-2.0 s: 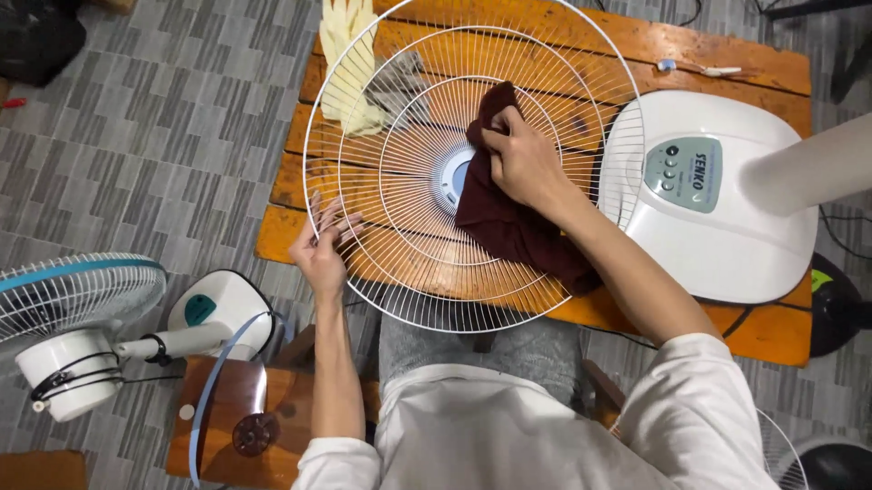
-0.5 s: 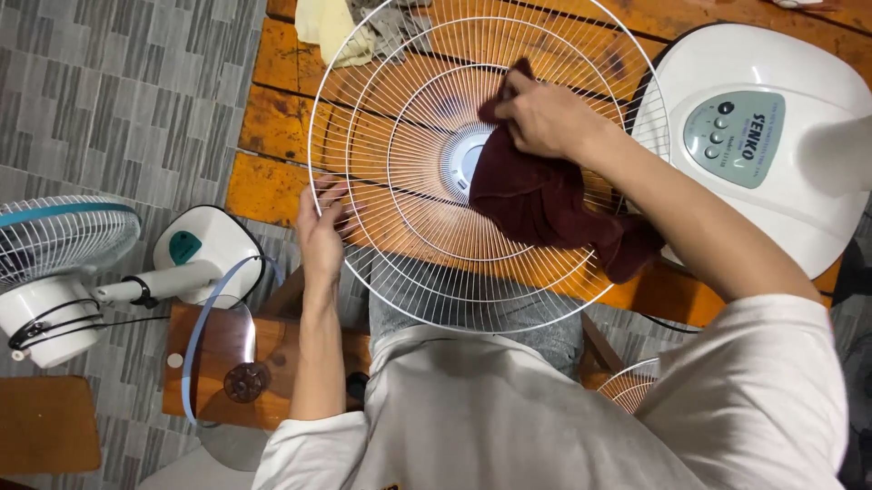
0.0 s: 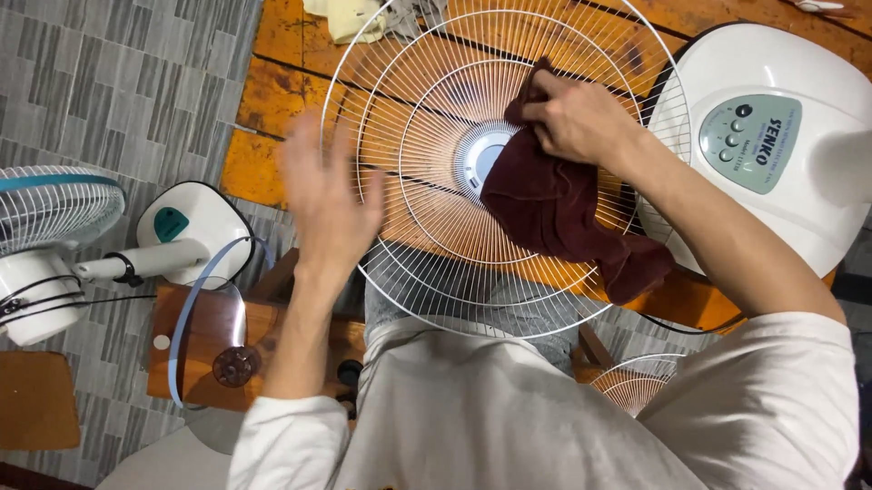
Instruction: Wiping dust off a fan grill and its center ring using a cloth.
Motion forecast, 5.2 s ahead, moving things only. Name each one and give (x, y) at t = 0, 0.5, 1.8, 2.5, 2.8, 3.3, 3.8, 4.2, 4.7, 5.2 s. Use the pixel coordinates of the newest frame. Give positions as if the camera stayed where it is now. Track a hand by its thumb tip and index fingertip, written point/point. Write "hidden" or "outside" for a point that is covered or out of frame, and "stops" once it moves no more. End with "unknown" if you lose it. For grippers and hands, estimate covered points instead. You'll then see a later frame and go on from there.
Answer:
maroon cloth: (559, 201) (559, 193) (579, 190) (577, 206) (580, 196) (577, 198) (581, 194) stops
white wire fan grill with center ring: (493, 163) (498, 160) (503, 161) (506, 160) stops
left hand: (380, 173)/(348, 121) (466, 189)/(487, 72) (470, 190)/(486, 75) (474, 185)/(490, 76) (475, 186)/(490, 77) (476, 184)/(491, 77) (473, 186)/(490, 78) (474, 190)/(503, 94) (479, 186)/(506, 95) (483, 191)/(506, 98)
right hand: (543, 115)/(521, 109) (532, 77)/(533, 78) (549, 108)/(538, 104) (544, 144)/(522, 135) (556, 122)/(551, 115) (532, 112)/(529, 106) (538, 107)/(537, 106) (545, 111)/(537, 107) (537, 129)/(535, 118) (545, 114)/(543, 100)

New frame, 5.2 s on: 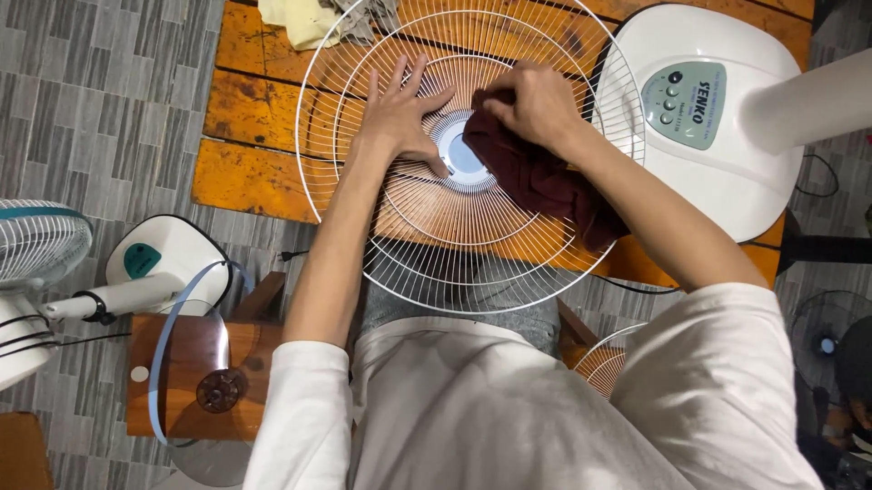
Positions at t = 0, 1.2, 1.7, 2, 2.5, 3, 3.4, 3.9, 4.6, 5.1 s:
maroon cloth: (537, 170) (556, 156) (555, 158) (559, 163) (556, 158) (567, 172) (566, 164) (571, 150) (571, 168) (568, 146)
left hand: (444, 180)/(455, 88) (470, 191)/(441, 81) (469, 193)/(444, 82) (469, 192)/(444, 83) (469, 193)/(446, 86) (474, 190)/(447, 91) (476, 187)/(446, 90) (477, 186)/(442, 81) (471, 193)/(447, 89) (482, 187)/(457, 90)
right hand: (494, 100)/(490, 87) (482, 101)/(474, 97) (488, 79)/(481, 77) (496, 111)/(489, 107) (504, 60)/(508, 57) (493, 107)/(497, 106) (502, 90)/(506, 94) (497, 87)/(507, 85) (511, 107)/(516, 100) (513, 80)/(510, 66)

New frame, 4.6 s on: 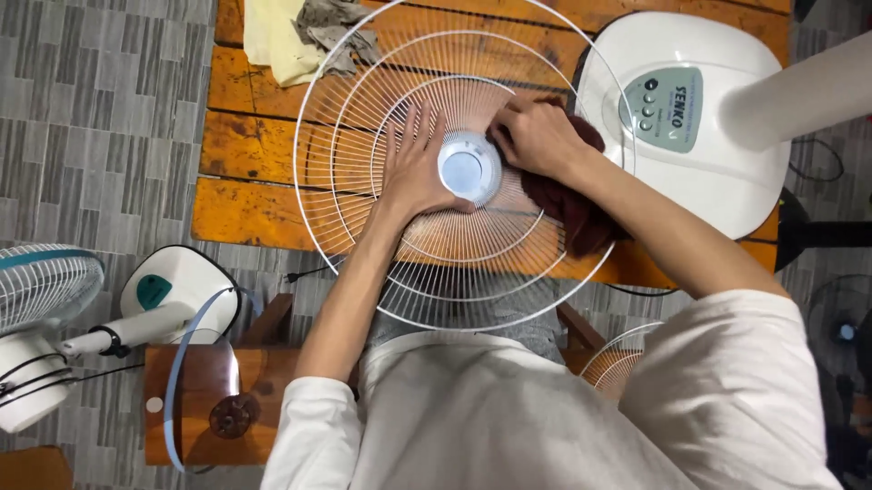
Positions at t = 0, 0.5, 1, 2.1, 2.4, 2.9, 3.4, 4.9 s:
maroon cloth: (564, 184) (560, 163) (566, 176) (569, 141) (572, 143) (574, 124) (568, 164) (563, 156)
white wire fan grill with center ring: (463, 170) (459, 162) (459, 163) (458, 157) (457, 154) (456, 146) (454, 152) (453, 144)
left hand: (468, 213)/(439, 115) (479, 208)/(448, 116) (474, 209)/(448, 116) (477, 202)/(445, 111) (480, 202)/(443, 107) (473, 192)/(436, 102) (478, 187)/(439, 102) (479, 179)/(434, 98)
right hand: (501, 130)/(505, 123) (502, 103)/(497, 91) (500, 123)/(493, 122) (515, 117)/(504, 106) (499, 127)/(491, 124) (511, 93)/(503, 58) (491, 142)/(492, 136) (493, 113)/(491, 101)

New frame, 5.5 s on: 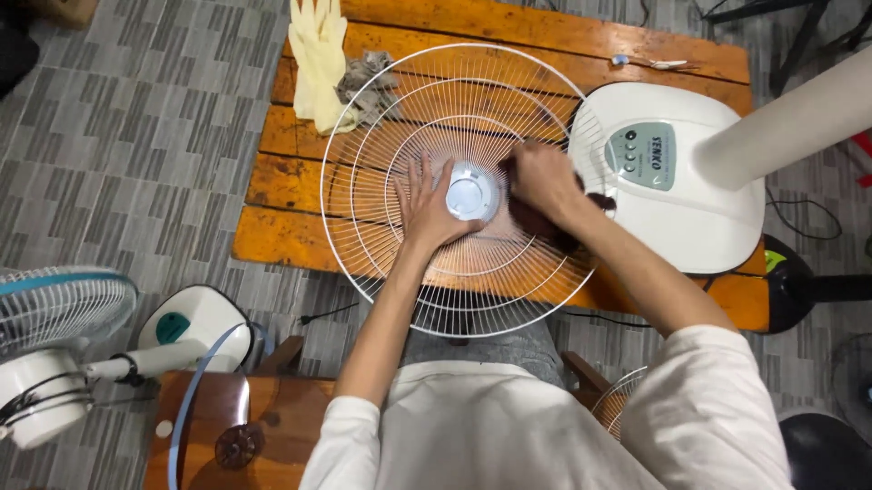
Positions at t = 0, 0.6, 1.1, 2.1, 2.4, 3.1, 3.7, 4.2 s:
maroon cloth: (548, 207) (541, 206) (529, 211) (529, 213) (530, 212) (530, 207) (534, 211) (534, 217)
right hand: (519, 169)/(520, 160) (511, 163)/(517, 160) (503, 162)/(506, 160) (505, 161)/(505, 159) (506, 154)/(510, 149) (489, 155)/(491, 150) (510, 147)/(508, 150) (509, 174)/(514, 168)

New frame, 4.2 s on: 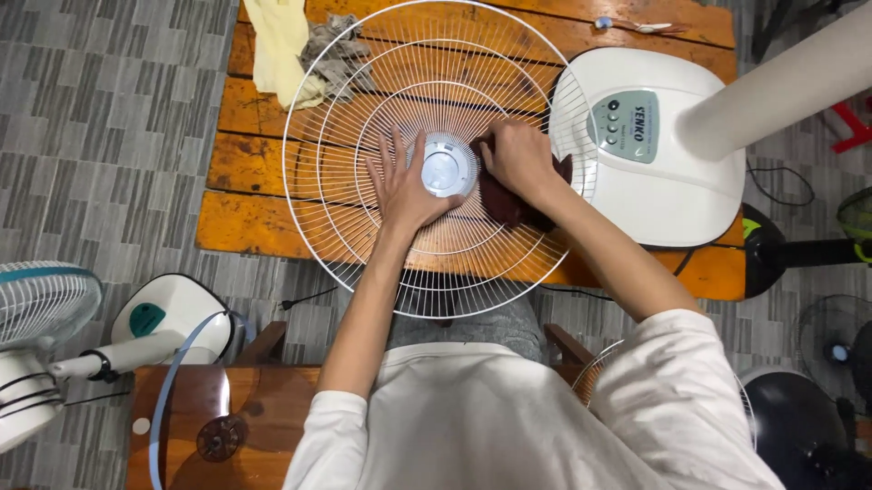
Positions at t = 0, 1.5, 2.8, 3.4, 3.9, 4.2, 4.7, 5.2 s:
maroon cloth: (515, 191) (506, 191) (506, 189) (508, 197) (507, 194) (501, 197) stops
right hand: (486, 146)/(492, 140) (483, 143)/(481, 135) (495, 132)/(500, 123) (493, 155)/(499, 148) (497, 142)/(499, 135) (474, 154)/(479, 149) (468, 152)/(470, 143) (474, 145)/(475, 138)

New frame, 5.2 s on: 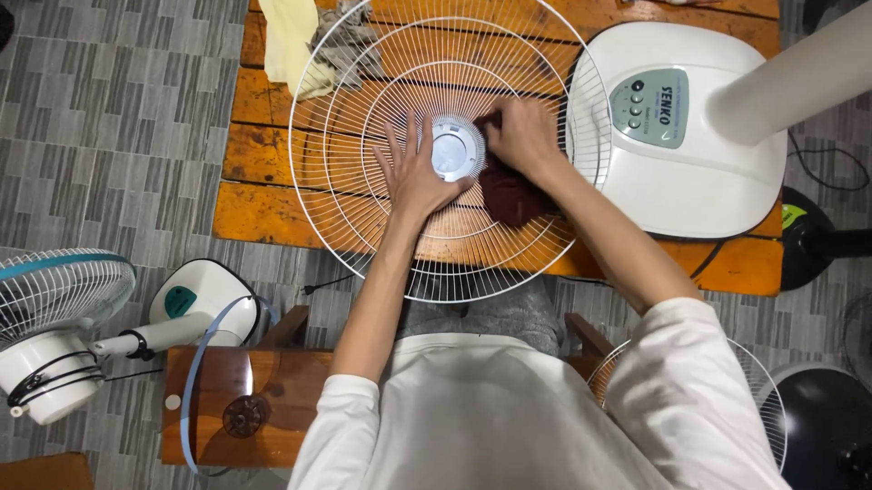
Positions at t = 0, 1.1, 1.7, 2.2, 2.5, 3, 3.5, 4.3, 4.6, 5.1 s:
maroon cloth: (515, 184) (525, 209) (523, 207) (534, 203) (532, 203) (532, 199) (527, 207) (526, 228) (601, 162) (537, 80)
white wire fan grill with center ring: (451, 151) (458, 162) (457, 163) (459, 162) (457, 159) (457, 163) (454, 159) (455, 154) (459, 149) (516, 160)
left hand: (484, 176)/(428, 116) (476, 203)/(444, 124) (474, 206)/(446, 120) (475, 201)/(443, 122) (472, 201)/(441, 122) (470, 204)/(441, 122) (471, 196)/(439, 121) (471, 195)/(440, 113) (465, 153)/(456, 100) (504, 96)/(468, 121)
right hand: (494, 127)/(495, 118) (499, 166)/(495, 158) (485, 161)/(486, 150) (509, 157)/(510, 151) (507, 155)/(510, 150) (513, 147)/(509, 140) (506, 170)/(507, 158) (523, 199)/(504, 184) (686, 75)/(663, 56) outside

